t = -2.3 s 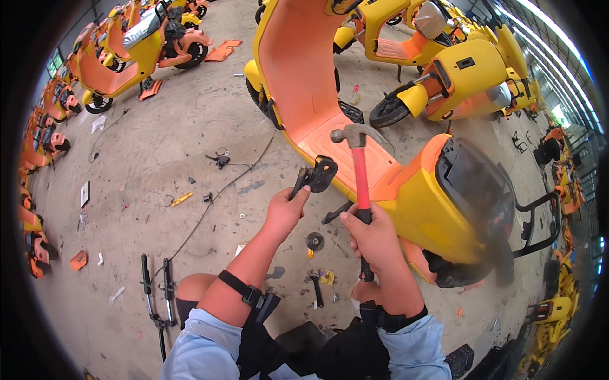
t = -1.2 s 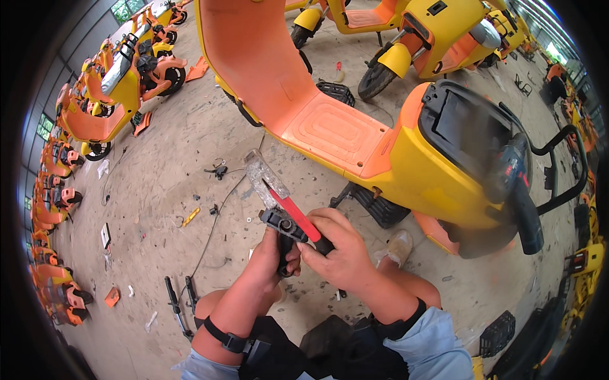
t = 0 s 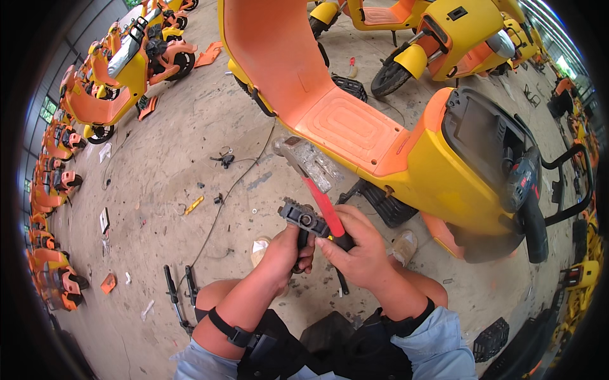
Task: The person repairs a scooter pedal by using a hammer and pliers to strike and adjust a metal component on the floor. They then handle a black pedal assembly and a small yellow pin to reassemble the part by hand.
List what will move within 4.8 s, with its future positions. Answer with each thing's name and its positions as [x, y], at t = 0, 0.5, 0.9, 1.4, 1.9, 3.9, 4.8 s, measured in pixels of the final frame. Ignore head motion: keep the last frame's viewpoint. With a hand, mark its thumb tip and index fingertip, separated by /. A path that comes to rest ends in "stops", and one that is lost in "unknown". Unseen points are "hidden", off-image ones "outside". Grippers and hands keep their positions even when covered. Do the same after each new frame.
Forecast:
claw hammer with red and black handle: [326, 209] [330, 211] [331, 207] [362, 197] [358, 198] [352, 199] [347, 197]
black pedal with crank arm: [304, 220] [306, 219] [308, 215] [330, 206] [334, 206] [332, 208] [329, 210]
left hand: [293, 214]/[308, 244] [295, 214]/[313, 240] [298, 219]/[314, 236] [306, 215]/[318, 231] [315, 219]/[318, 232] [313, 223]/[308, 231] [320, 229]/[303, 228]
right hand: [323, 242]/[325, 218] [326, 241]/[329, 217] [328, 236]/[330, 215] [344, 221]/[346, 214] [343, 221]/[343, 214] [341, 223]/[339, 215] [336, 224]/[334, 216]

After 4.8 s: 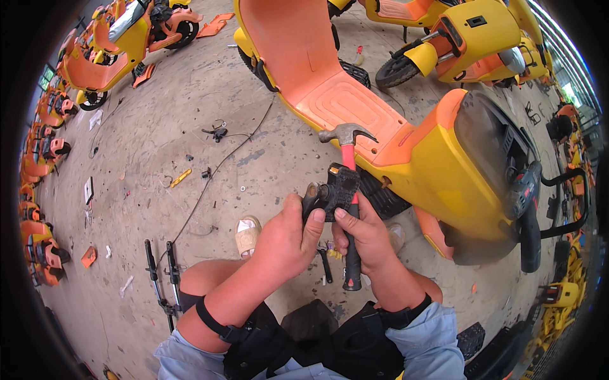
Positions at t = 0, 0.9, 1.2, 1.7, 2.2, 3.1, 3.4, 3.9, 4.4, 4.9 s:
right hand: [338, 210]/[335, 201] [364, 192]/[344, 198] [371, 184]/[347, 194] [371, 185]/[348, 194] [366, 195]/[348, 201] [348, 209]/[346, 190] [343, 210]/[346, 189] [335, 214]/[348, 187] [334, 207]/[346, 183] [337, 200]/[342, 184]

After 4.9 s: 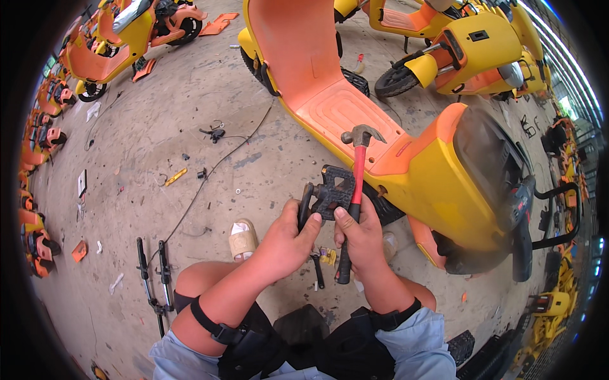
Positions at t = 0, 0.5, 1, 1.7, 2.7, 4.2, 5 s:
claw hammer with red and black handle: [357, 190] [349, 188] [363, 188] [368, 192] [373, 190] [322, 209] [328, 226]
black pedal with crank arm: [328, 195] [326, 197] [333, 207] [335, 211] [339, 203] [278, 182] [264, 162]
left hand: [317, 215]/[308, 219] [317, 214]/[300, 219] [321, 220]/[302, 221] [336, 235]/[305, 224] [319, 220]/[314, 220] [271, 194]/[260, 194] [256, 187]/[245, 186]
right hand: [338, 207]/[342, 193] [333, 209]/[336, 195] [350, 200]/[346, 199] [354, 204]/[351, 200] [366, 192]/[356, 193] [323, 225]/[332, 229] [327, 238]/[336, 247]

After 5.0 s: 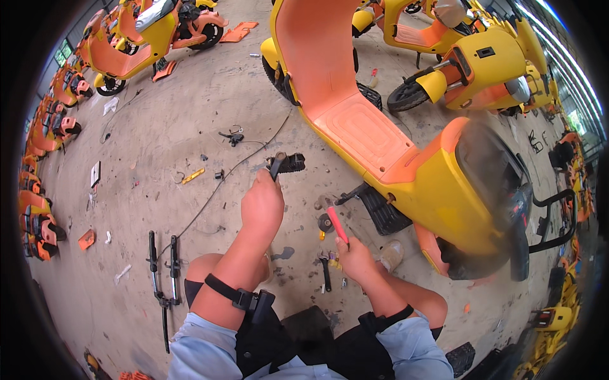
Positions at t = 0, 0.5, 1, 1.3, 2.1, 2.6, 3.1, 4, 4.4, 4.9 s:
claw hammer with red and black handle: [339, 227] [355, 203] [373, 190] [373, 191] [370, 193] [362, 196] [353, 204] [323, 245] [321, 247] [348, 235]
black pedal with crank arm: [285, 164] [312, 178] [336, 203] [335, 203] [335, 204] [324, 203] [301, 202] [282, 156] [289, 167] [290, 207]
left hand: [276, 186]/[266, 185] [296, 191]/[285, 193] [320, 213]/[309, 212] [320, 214]/[309, 211] [319, 213]/[308, 212] [314, 215]/[301, 213] [300, 209]/[297, 214] [287, 168]/[281, 174] [290, 174]/[288, 181] [284, 208]/[286, 218]
right hand: [338, 238]/[345, 247] [337, 219]/[343, 221] [352, 211]/[360, 202] [351, 213]/[359, 206] [350, 214]/[359, 203] [351, 214]/[357, 208] [339, 219]/[343, 215] [295, 256]/[309, 258] [295, 254]/[307, 260] [334, 243]/[337, 244]

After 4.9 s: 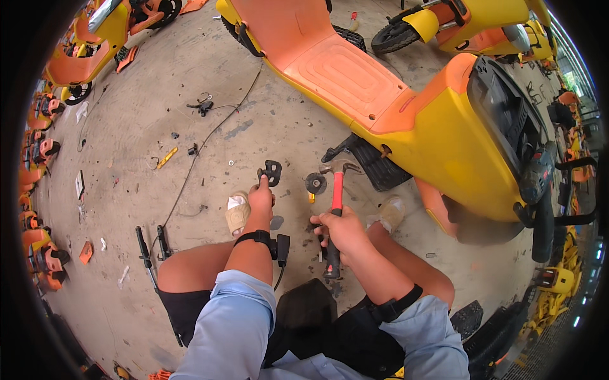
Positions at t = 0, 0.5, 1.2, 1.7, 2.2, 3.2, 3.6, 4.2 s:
claw hammer with red and black handle: [337, 201] [316, 189] [303, 211] [307, 205] [304, 191] [302, 208] [303, 206] [298, 190]
black pedal with crank arm: [270, 173] [284, 183] [283, 200] [286, 198] [286, 198] [280, 189] [283, 188] [285, 187]
left hand: [264, 175]/[267, 185] [281, 189]/[283, 195] [275, 203]/[281, 208] [278, 203]/[281, 207] [278, 206]/[282, 207] [286, 205]/[278, 204] [287, 211]/[279, 211] [290, 209]/[283, 211]
right hand: [321, 214]/[325, 213] [312, 198]/[320, 207] [300, 215]/[307, 222] [299, 207]/[305, 210] [292, 199]/[296, 199] [298, 222]/[304, 221] [302, 220]/[307, 226] [300, 206]/[306, 210]

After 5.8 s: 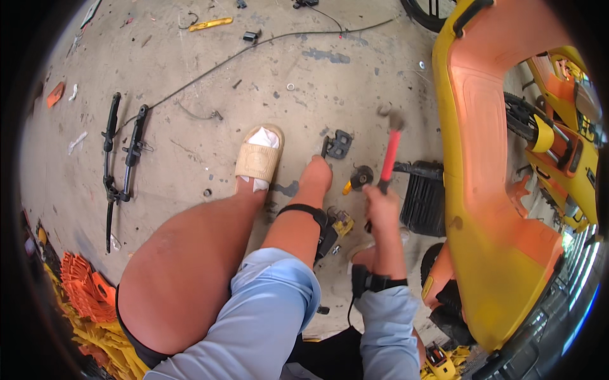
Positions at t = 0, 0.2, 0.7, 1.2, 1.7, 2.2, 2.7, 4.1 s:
claw hammer with red and black handle: [387, 169] [520, 172] [468, 165] [434, 160] [432, 162] [399, 166] [357, 174] [499, 204]
black pedal with crank arm: [336, 145] [335, 147] [336, 152] [334, 152] [339, 156] [347, 157] [338, 153] [339, 149]
right hand: [368, 186]/[373, 194] [469, 151]/[465, 178] [423, 159]/[424, 180] [398, 163]/[400, 178] [396, 168]/[399, 180] [378, 180]/[379, 187] [349, 195]/[350, 199] [453, 178]/[448, 197]

